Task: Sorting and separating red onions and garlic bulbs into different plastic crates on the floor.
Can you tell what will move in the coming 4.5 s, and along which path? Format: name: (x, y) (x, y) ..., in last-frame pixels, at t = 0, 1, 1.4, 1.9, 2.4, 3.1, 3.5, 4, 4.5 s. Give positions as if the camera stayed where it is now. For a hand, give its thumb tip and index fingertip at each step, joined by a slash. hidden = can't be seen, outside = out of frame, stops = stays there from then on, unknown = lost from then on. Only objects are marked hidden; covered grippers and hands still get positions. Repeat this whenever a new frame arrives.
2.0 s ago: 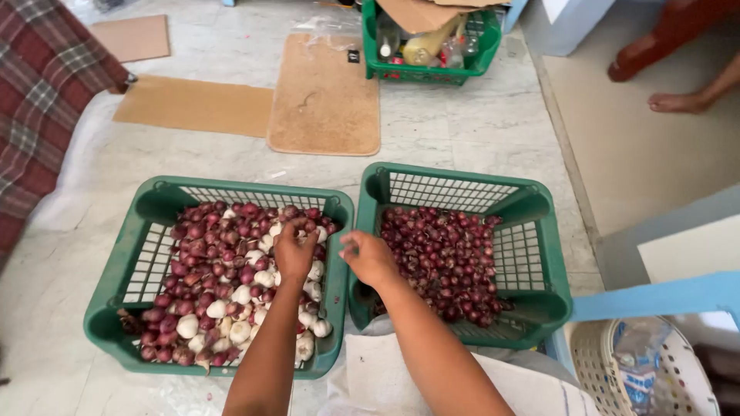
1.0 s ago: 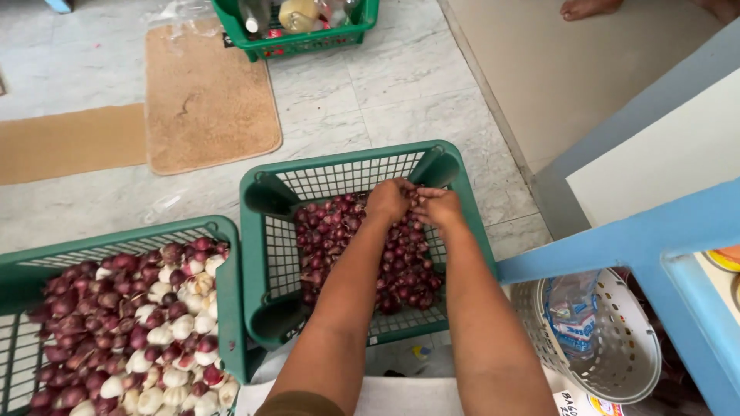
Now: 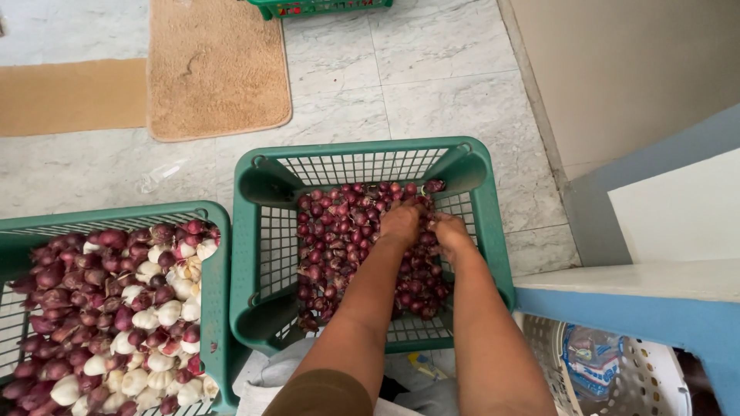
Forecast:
small red onion: hidden hidden hidden hidden hidden (396, 237) (410, 252) (413, 246) (412, 237)
left hand: (416, 225)/(422, 212) (426, 233)/(440, 212) (184, 299)/(187, 281) (204, 367)/(191, 340) (206, 359)/(202, 342) (389, 258)/(388, 216) (413, 271)/(408, 243) (414, 264)/(410, 236) (414, 254)/(408, 228)
right hand: (430, 223)/(429, 214) (467, 236)/(464, 210) (403, 273)/(403, 248) (394, 296)/(387, 269) (393, 302)/(386, 274) (424, 237)/(415, 227) (417, 257)/(418, 241) (425, 245)/(424, 239) (426, 232)/(429, 230)

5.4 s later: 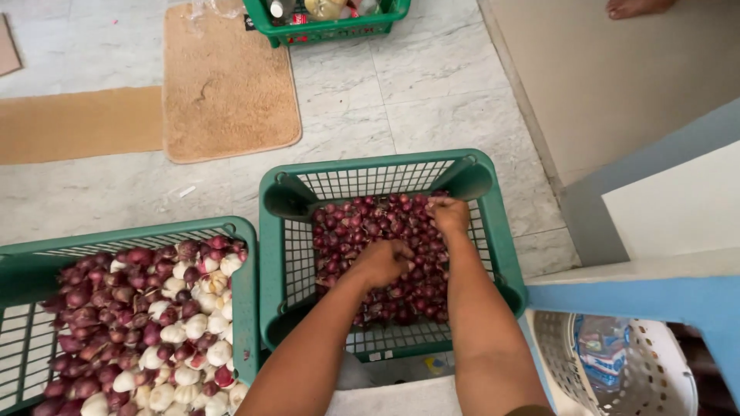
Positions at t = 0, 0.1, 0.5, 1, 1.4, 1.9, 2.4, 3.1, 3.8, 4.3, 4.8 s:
left hand: (411, 267)/(409, 258) (409, 272)/(408, 263) (410, 272)/(408, 257) (410, 271)/(404, 250) (400, 271)/(401, 247) (404, 271)/(406, 255) (377, 228)/(374, 214) (148, 354)/(154, 341) (189, 365)/(166, 347) (192, 364)/(172, 349) (177, 366)/(174, 355)
right hand: (428, 206)/(427, 202) (426, 210)/(426, 201) (421, 222)/(423, 204) (417, 230)/(421, 211) (420, 223)/(422, 210) (397, 220)/(386, 190) (380, 230)/(376, 220) (172, 415)/(153, 389) (187, 412)/(181, 390) (191, 400)/(184, 383) (196, 396)/(190, 378)

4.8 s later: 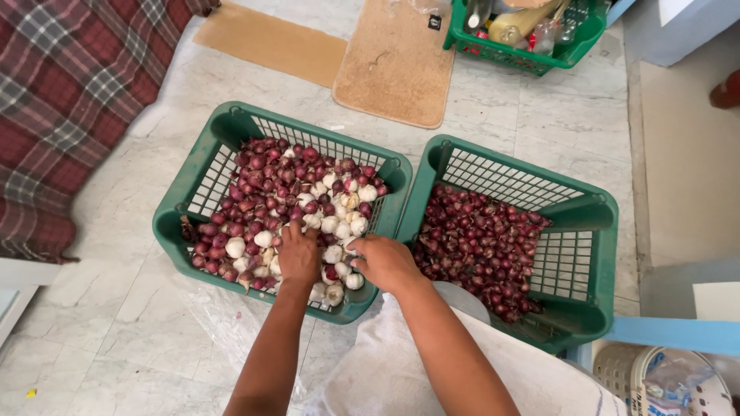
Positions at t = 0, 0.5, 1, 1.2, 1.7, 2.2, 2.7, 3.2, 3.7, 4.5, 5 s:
small red onion: hidden (423, 175) (619, 209) (609, 206) (517, 189) (471, 186) (462, 184) hidden hidden hidden hidden
left hand: (310, 246)/(312, 237) (427, 188)/(420, 165) (625, 215)/(622, 193) (612, 210)/(610, 197) (525, 187)/(519, 179) (479, 199)/(473, 185) (470, 194)/(464, 183) (462, 189)/(460, 179) (486, 192)/(484, 188) (325, 239)/(322, 235) (350, 274)/(352, 265)
right hand: (354, 262)/(351, 249) (418, 207)/(413, 202) (606, 221)/(601, 213) (606, 220)/(602, 211) (606, 214)/(604, 206) (596, 212)/(593, 206) (602, 205)/(603, 199) (597, 207)/(600, 200) (577, 209)/(582, 203) (583, 222)/(582, 215) (477, 236)/(474, 227)

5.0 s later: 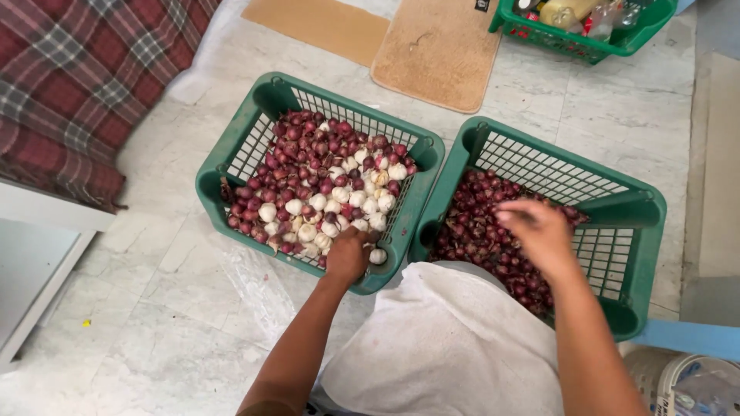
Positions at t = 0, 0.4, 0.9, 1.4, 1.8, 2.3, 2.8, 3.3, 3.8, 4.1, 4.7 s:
dusky red onion: hidden hidden (363, 226) (430, 198) (566, 224) (587, 208) (499, 166) (492, 170) hidden hidden hidden
left hand: (369, 248)/(372, 240) (368, 245)/(373, 238) (373, 237)/(374, 233) (444, 202)/(443, 199) (560, 218)/(559, 214) (577, 202)/(583, 194) (496, 168)/(495, 167) (486, 172)/(486, 174) (516, 164)/(522, 162) (516, 168)/(525, 165) (369, 217)/(372, 211)
right hand: (501, 217)/(499, 208) (385, 251)/(387, 238) (432, 225)/(431, 217) (594, 234)/(597, 222) (577, 239)/(571, 225) (591, 226)/(591, 220) (548, 253)/(557, 258) (545, 255)/(555, 264) (539, 259)/(554, 267) (535, 255)/(542, 259) (526, 263)/(529, 254)

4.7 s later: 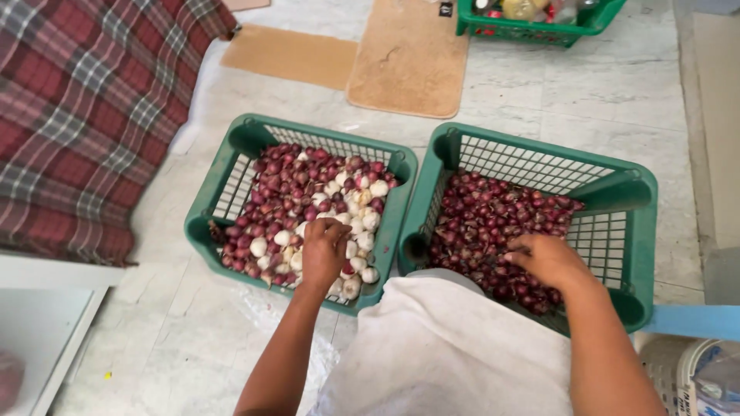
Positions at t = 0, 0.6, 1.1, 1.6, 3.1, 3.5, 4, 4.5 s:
small red onion: hidden hidden hidden (315, 240) (493, 187) (496, 166) (480, 178) (476, 184)
left hand: (346, 236)/(349, 230) (319, 262)/(326, 254) (328, 255)/(331, 244) (327, 253)/(334, 240) (500, 192)/(497, 190) (502, 168)/(500, 166) (488, 184)/(489, 181) (483, 189)/(485, 187)
right hand: (507, 259)/(510, 249) (510, 270)/(513, 256) (509, 272)/(513, 253) (500, 271)/(500, 249) (564, 269)/(568, 260) (506, 268)/(503, 273) (496, 275)/(493, 278) (498, 276)/(495, 280)

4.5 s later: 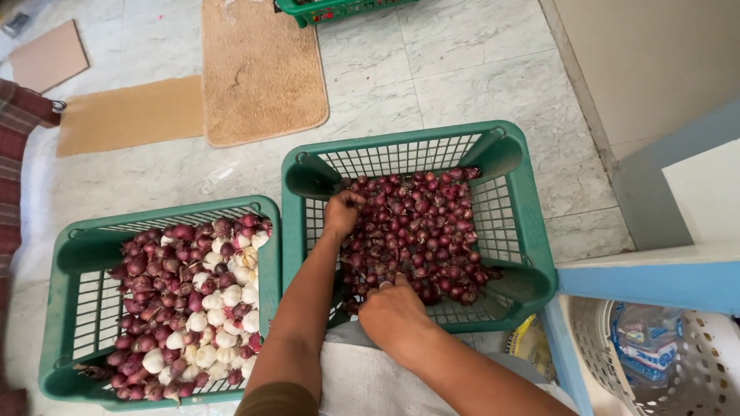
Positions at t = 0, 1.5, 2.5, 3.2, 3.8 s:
dark red onion: hidden hidden hidden (235, 317) (364, 256)
left hand: (360, 205)/(361, 202) (297, 289)/(306, 285) (256, 314)/(242, 305) (239, 312)/(239, 308) (370, 278)/(357, 248)
right hand: (379, 316)/(382, 319) (393, 312)/(386, 286) (394, 320)/(386, 293) (387, 321)/(377, 290) (378, 254)/(373, 230)

